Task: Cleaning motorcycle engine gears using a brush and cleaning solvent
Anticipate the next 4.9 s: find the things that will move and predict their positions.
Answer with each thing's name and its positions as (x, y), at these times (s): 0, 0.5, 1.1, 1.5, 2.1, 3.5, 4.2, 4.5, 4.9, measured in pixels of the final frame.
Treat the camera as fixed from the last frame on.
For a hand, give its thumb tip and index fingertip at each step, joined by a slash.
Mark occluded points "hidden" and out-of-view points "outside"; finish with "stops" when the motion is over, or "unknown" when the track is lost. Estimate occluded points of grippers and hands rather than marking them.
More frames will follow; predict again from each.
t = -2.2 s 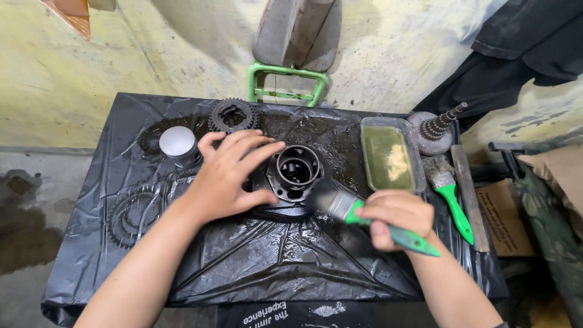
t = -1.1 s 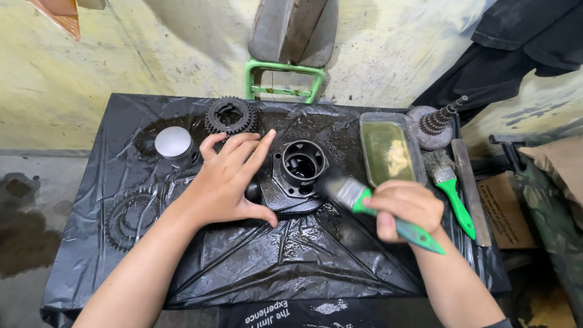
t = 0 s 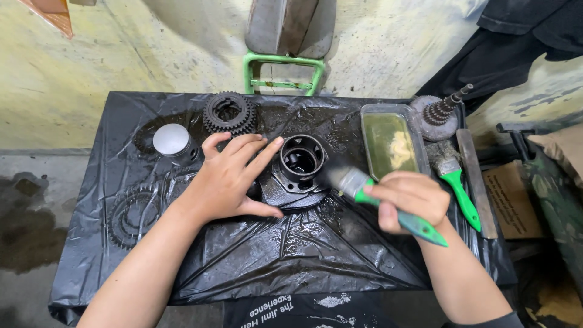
green-handled paintbrush: (378, 198) (372, 203) (354, 229) (368, 208) (359, 222) (368, 189) (376, 217) (367, 200) (373, 189)
right hand: (379, 204)/(368, 195) (374, 212)/(362, 200) (353, 237)/(339, 225) (365, 217)/(356, 205) (358, 236)/(342, 220) (363, 192)/(361, 179) (378, 239)/(367, 213) (352, 221)/(357, 193) (361, 221)/(359, 174)

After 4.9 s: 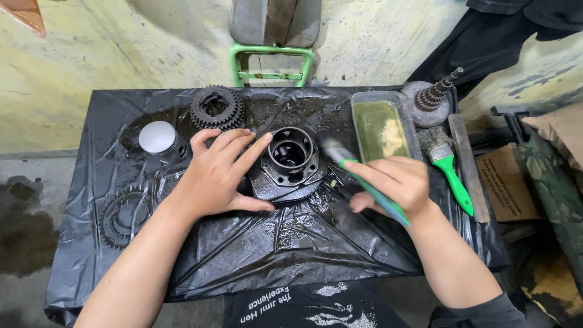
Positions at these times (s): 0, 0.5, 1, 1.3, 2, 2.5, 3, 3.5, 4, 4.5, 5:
green-handled paintbrush: (363, 179) (379, 169) (367, 175) (359, 206) (365, 172) (338, 233) (353, 207) (363, 190) (357, 197) (341, 224) (353, 206)
right hand: (351, 211)/(348, 164) (380, 185)/(365, 168) (374, 175)/(355, 164) (368, 211)/(344, 207) (360, 180)/(356, 164) (340, 255)/(326, 233) (352, 221)/(343, 206) (365, 197)/(356, 188) (358, 206)/(350, 194) (343, 243)/(333, 225) (354, 224)/(347, 210)

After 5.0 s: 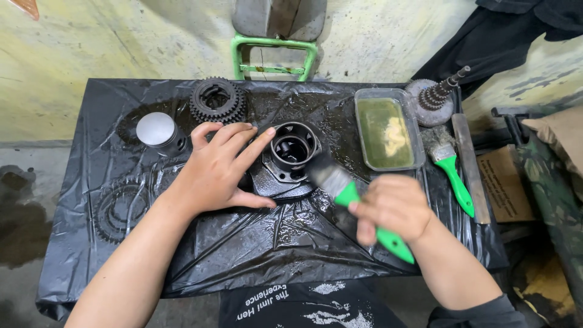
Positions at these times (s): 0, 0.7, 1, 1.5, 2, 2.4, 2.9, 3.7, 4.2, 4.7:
green-handled paintbrush: (357, 205) (342, 221) (372, 186) (375, 187) (366, 191) (347, 223) (345, 219) (364, 204) (357, 211) (358, 215)
right hand: (357, 223)/(350, 209) (350, 245)/(333, 221) (377, 195)/(363, 180) (380, 201)/(366, 181) (371, 202)/(357, 190) (350, 242)/(336, 221) (355, 236)/(333, 217) (371, 244)/(354, 201) (362, 244)/(347, 210) (370, 230)/(350, 212)

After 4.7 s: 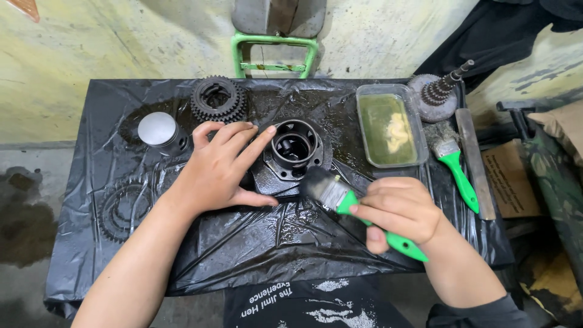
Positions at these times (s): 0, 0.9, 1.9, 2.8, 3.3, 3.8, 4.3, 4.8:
green-handled paintbrush: (360, 212) (377, 178) (347, 219) (374, 178) (366, 191) (357, 202) (348, 220) (361, 209)
right hand: (371, 228)/(352, 210) (382, 180)/(370, 170) (357, 237)/(335, 214) (381, 186)/(366, 168) (371, 201)/(357, 186) (359, 230)/(345, 201) (354, 244)/(334, 218) (366, 231)/(347, 204)

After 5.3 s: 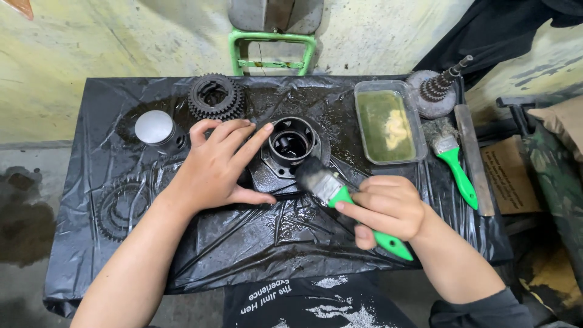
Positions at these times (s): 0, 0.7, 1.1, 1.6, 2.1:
green-handled paintbrush: (353, 209) (375, 177) (354, 209) stops
right hand: (360, 227)/(338, 206) (379, 185)/(366, 170) (358, 242)/(342, 207) (368, 226)/(345, 206) (372, 227)/(345, 204)

